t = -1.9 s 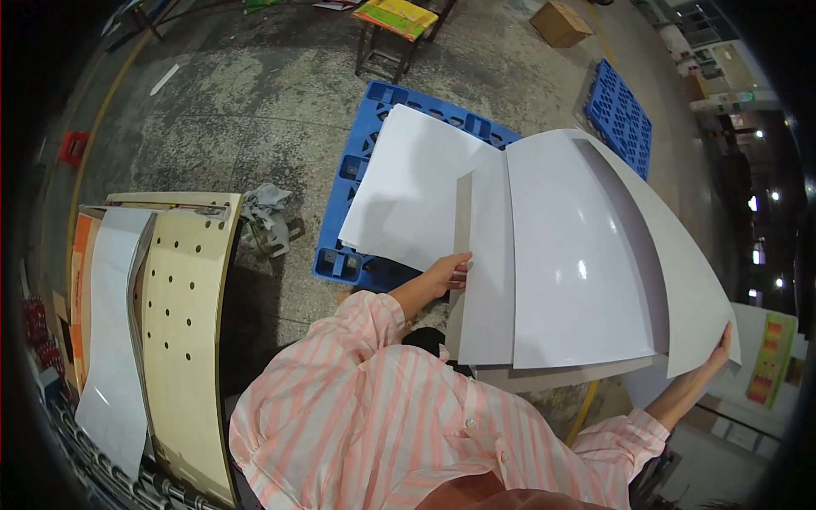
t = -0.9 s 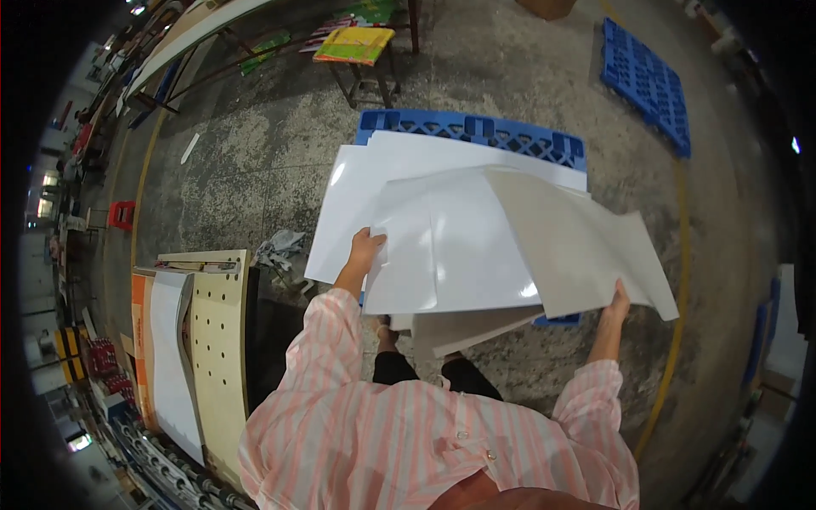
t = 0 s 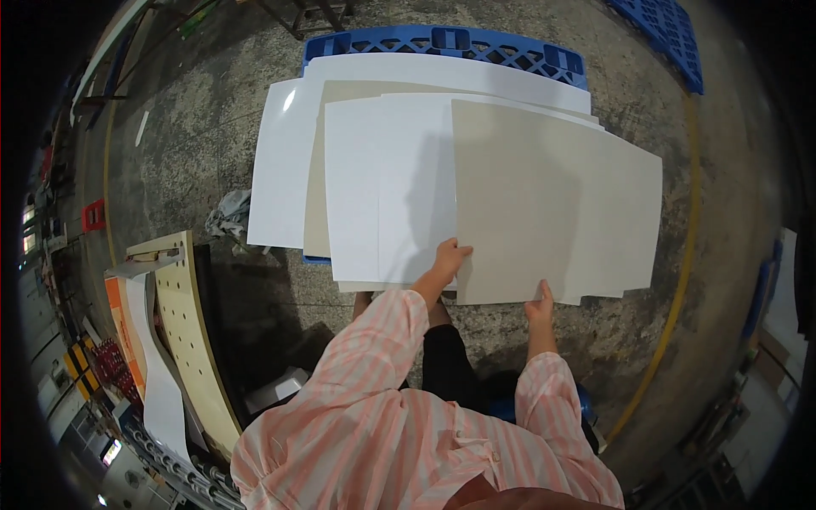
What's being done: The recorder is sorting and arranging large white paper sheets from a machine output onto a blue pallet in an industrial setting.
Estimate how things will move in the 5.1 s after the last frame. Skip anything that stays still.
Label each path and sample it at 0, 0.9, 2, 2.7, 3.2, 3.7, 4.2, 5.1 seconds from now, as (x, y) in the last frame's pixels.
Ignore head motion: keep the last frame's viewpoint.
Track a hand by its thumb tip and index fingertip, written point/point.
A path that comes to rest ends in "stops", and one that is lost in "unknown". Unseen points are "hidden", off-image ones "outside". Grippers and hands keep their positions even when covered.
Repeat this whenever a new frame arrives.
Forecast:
bunch of glossy white sheets with grey backs: (485, 198) (449, 161) (441, 185) (431, 195) (427, 198) (418, 193) (397, 193) (393, 177)
left hand: (473, 249)/(470, 249) (370, 258)/(354, 249) (398, 259)/(402, 257) (389, 263)/(381, 260) (385, 265)/(383, 258) (348, 272)/(350, 272) (346, 275)/(330, 270) (306, 232)/(303, 227)
right hand: (546, 280)/(541, 277) (630, 252)/(610, 231) (439, 264)/(436, 239) (427, 264)/(420, 249) (416, 278)/(413, 258) (397, 261)/(380, 241) (410, 249)/(411, 235) (418, 232)/(421, 221)

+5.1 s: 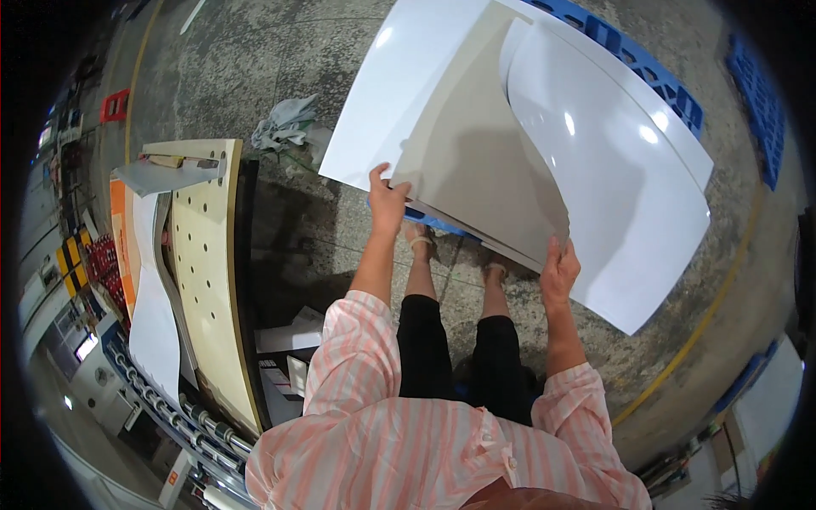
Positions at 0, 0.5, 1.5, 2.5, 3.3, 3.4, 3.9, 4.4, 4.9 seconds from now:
bunch of glossy white sheets with grey backs: (548, 166) (567, 178) (602, 187) (765, 345) hidden (742, 425) hidden hidden (608, 135)
left hand: (406, 182)/(402, 174) (446, 224)/(443, 211) (491, 236)/(483, 222) (758, 275)/(763, 259) unknown
right hand: (555, 240)/(558, 227) (610, 259)/(616, 234) (603, 264)/(610, 241) (768, 412)/(772, 403) (730, 358)/(752, 344) (669, 278)/(687, 255) (442, 238)/(458, 198) (269, 263)/(342, 149) (625, 264)/(619, 244)

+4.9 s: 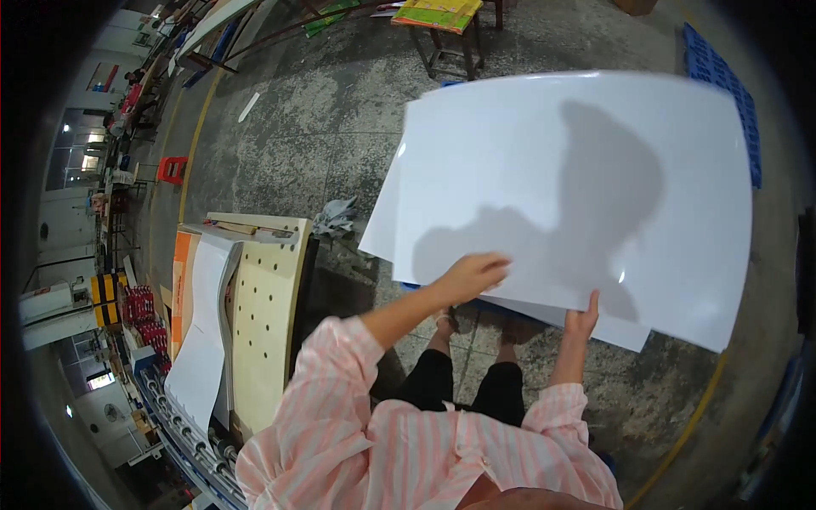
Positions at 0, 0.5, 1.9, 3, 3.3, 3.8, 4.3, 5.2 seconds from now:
bunch of glossy white sheets with grey backs: (567, 198) (536, 219) (500, 213) (554, 223) (554, 221) (557, 219) (558, 229) (532, 216)
left hand: (506, 273)/(509, 264) (425, 247)/(419, 242) (345, 216)/(342, 211) (405, 242)/(401, 230) (414, 228)/(405, 217) (401, 219)/(391, 218) (410, 239)/(384, 236) (449, 280)/(433, 283)
right hand: (599, 290)/(593, 278) (586, 317)/(581, 314) (514, 327)/(512, 335) (609, 327)/(608, 321) (608, 320)/(604, 320) (649, 300)/(653, 305) (645, 324)/(648, 341) (586, 329)/(585, 336)

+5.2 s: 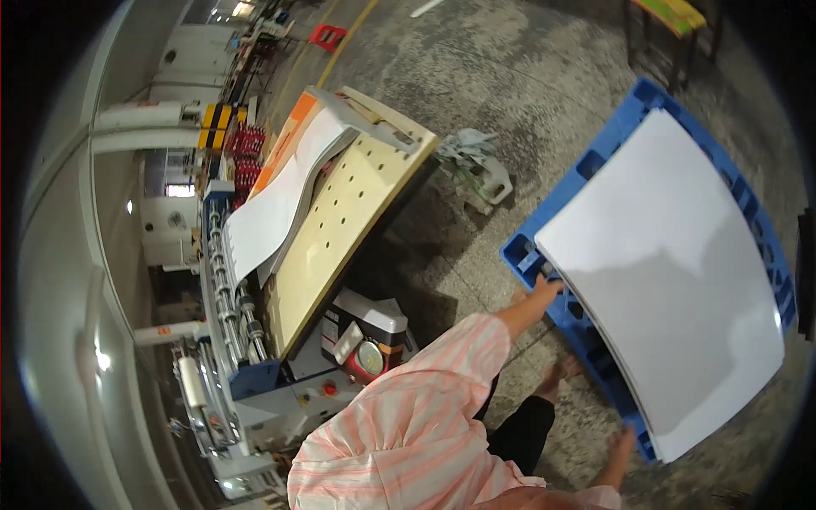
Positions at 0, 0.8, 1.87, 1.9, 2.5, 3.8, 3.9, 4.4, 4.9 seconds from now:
large glossy white paper sheets: (287, 191) (287, 191) (287, 191) (287, 191) (307, 210) (287, 209) (290, 207) (310, 185) (295, 202)
left hand: (562, 281)/(546, 273) (423, 309)/(429, 297) (306, 277)/(309, 275) (302, 274)/(305, 271) (314, 268)/(314, 266) (291, 258)/(294, 264) (295, 257)/(296, 262) (317, 266)/(319, 264) (301, 265)/(305, 262)
right hand: (634, 424)/(627, 429) (577, 317)/(585, 321) (393, 181)/(400, 183) (393, 184)/(400, 186) (375, 199)/(384, 200) (369, 205)/(378, 207) (368, 204)/(377, 206) (384, 196)/(392, 198) (381, 207)/(390, 209)

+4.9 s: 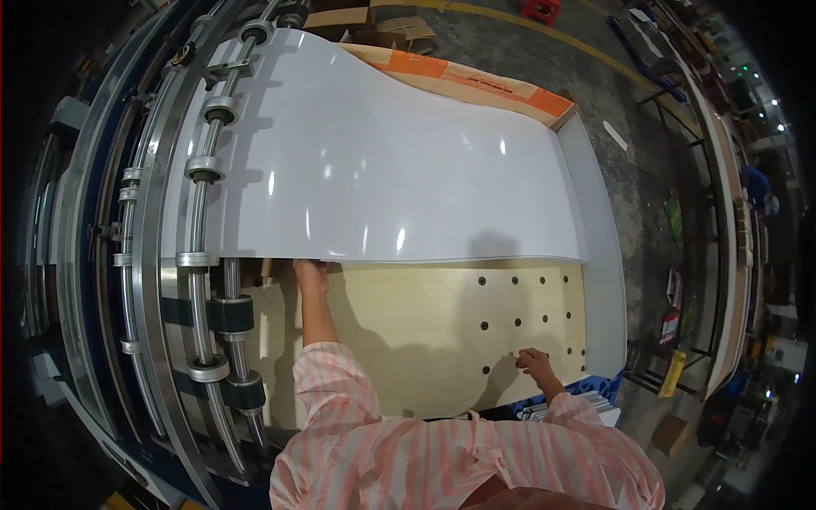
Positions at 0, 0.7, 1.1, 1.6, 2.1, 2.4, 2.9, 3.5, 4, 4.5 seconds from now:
large glossy white paper sheets: (440, 191) (435, 179) (449, 178) (520, 197) (536, 461) outside outside (563, 458) (553, 454) (555, 454)
left hand: (303, 244)/(312, 242) (285, 264)/(309, 235) (316, 240)/(323, 229) (390, 197)/(377, 189) unknown
right hand: (523, 353)/(519, 354) (526, 348)/(524, 347) (502, 235)/(514, 220) (539, 284)/(546, 277) (573, 372)/(550, 361) (553, 460)/(549, 448) outside (515, 500)/(504, 493) (513, 491)/(502, 489) (512, 492)/(506, 500)

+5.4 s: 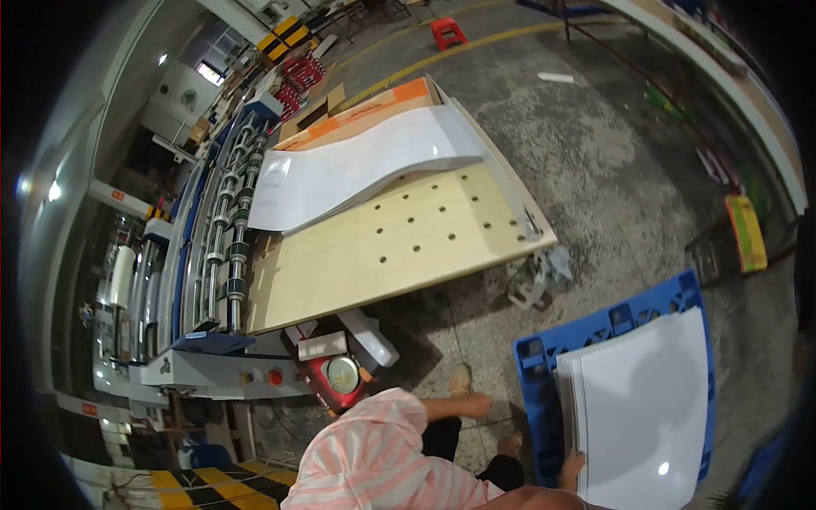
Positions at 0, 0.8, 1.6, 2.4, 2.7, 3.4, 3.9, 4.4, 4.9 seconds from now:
large glossy white paper sheets: (640, 414) (629, 309) stops
large glossy white paper sheets: (363, 163) (363, 163) (363, 163) (337, 176) (347, 174) (354, 160) (286, 168) (317, 333) (364, 400)
left hand: (491, 414)/(489, 407) (378, 314)/(379, 309) (295, 242)/(296, 245) (278, 246)/(290, 239) (276, 240)/(291, 237) (288, 195)/(285, 199) (215, 219)/(211, 214) (176, 360)/(174, 342) (152, 355)/(161, 339)
right hand: (571, 450)/(579, 450) (514, 288)/(514, 287) (461, 263)/(465, 266) (446, 258)/(451, 262) (439, 240)/(445, 237) (435, 255)/(439, 259) (443, 225)/(430, 240) (463, 359)/(463, 349) (526, 460)/(531, 446)

